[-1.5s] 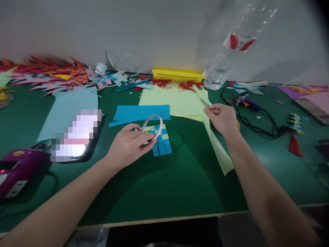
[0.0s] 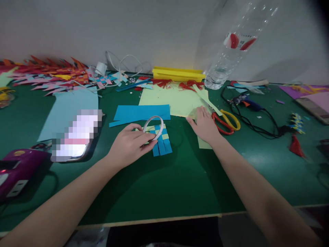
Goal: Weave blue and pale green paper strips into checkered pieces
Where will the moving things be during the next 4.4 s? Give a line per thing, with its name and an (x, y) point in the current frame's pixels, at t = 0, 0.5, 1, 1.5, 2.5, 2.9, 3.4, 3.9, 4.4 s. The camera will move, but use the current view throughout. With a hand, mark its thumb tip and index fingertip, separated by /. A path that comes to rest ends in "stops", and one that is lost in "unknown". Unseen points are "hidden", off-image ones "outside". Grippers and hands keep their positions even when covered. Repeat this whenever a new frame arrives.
white tape roll: (153, 128) (153, 128) (153, 129) (152, 129) (148, 127) (156, 130) (159, 133) stops
right hand: (188, 118)/(198, 108) (184, 121)/(195, 109) (188, 116)/(198, 107) (173, 133)/(167, 125) (161, 152)/(154, 145) (165, 144)/(162, 131) (168, 142)/(165, 136) stops

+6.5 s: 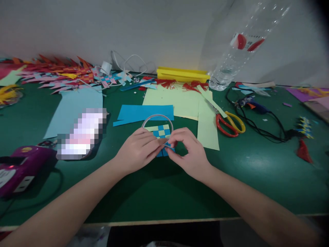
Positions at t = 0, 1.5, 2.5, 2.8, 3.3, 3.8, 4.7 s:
white tape roll: (158, 128) (140, 116) (124, 107) (124, 107) (127, 112) stops
left hand: (161, 145)/(165, 142) (141, 122)/(142, 127) (133, 114)/(133, 116) (133, 115)/(134, 116) (156, 138)/(160, 132) (160, 144)/(162, 145) (161, 143)/(163, 138)
right hand: (171, 148)/(168, 146) (165, 164)/(164, 166) (170, 147)/(168, 148) (170, 147)/(169, 146) (170, 147)/(166, 145) (169, 148)/(166, 146) (169, 146)/(167, 138)

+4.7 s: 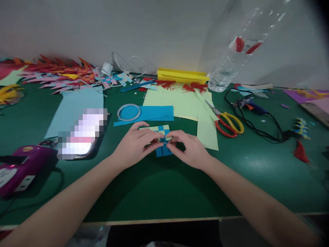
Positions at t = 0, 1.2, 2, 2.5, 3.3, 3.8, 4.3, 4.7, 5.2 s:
left hand: (161, 143)/(163, 138) (161, 140)/(164, 135) (161, 136)/(160, 138) (161, 134)/(159, 137) (160, 134)/(158, 138) (161, 134)/(157, 138) (160, 133)/(158, 137) (160, 134)/(158, 137) (165, 147)/(161, 134)
right hand: (169, 146)/(167, 138) (179, 136)/(173, 128) (171, 140)/(168, 134) (167, 142)/(164, 143) (164, 142)/(164, 144) (162, 152)/(163, 144) (168, 142)/(164, 144) (164, 142)/(163, 145) (165, 141)/(163, 143)

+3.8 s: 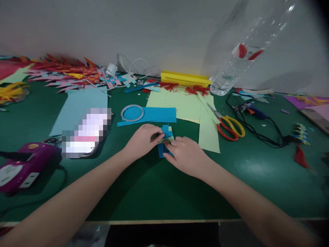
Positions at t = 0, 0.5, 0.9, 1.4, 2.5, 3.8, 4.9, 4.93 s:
left hand: (165, 135)/(161, 139) (164, 135)/(161, 138) (164, 135)/(162, 138) (168, 148)/(164, 136) (169, 151)/(167, 135) (170, 152)/(166, 137) (169, 152)/(162, 140) (169, 152)/(162, 140)
right hand: (165, 153)/(166, 145) (171, 144)/(167, 145) (167, 144)/(166, 146) (168, 142)/(166, 145) stops

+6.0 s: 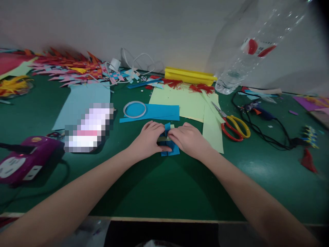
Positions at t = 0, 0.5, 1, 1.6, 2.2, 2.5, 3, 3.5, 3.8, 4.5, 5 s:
left hand: (172, 151)/(165, 137) (172, 151)/(166, 137) (172, 151)/(166, 136) (172, 150)/(166, 138) (172, 148)/(167, 136) (168, 135)/(164, 138) stops
right hand: (170, 135)/(171, 137) (171, 134)/(171, 135) (171, 133)/(171, 134) (170, 137)/(170, 138) (171, 135)/(171, 135) (172, 136)/(173, 136) (198, 119)/(192, 117) (180, 138)/(177, 130) (177, 144)/(173, 133) (177, 141)/(174, 137) (177, 140)/(174, 137)

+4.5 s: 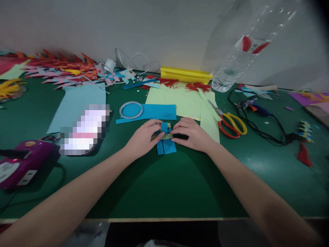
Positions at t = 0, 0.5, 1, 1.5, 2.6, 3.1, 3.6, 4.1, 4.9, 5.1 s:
left hand: (164, 133)/(162, 137) (164, 133)/(163, 137) (164, 134)/(162, 137) (164, 134)/(162, 137) (164, 135)/(163, 138) (165, 135)/(163, 139) (165, 136)/(163, 138) (165, 148)/(165, 142) (162, 147)/(166, 147) (164, 151)/(167, 149)

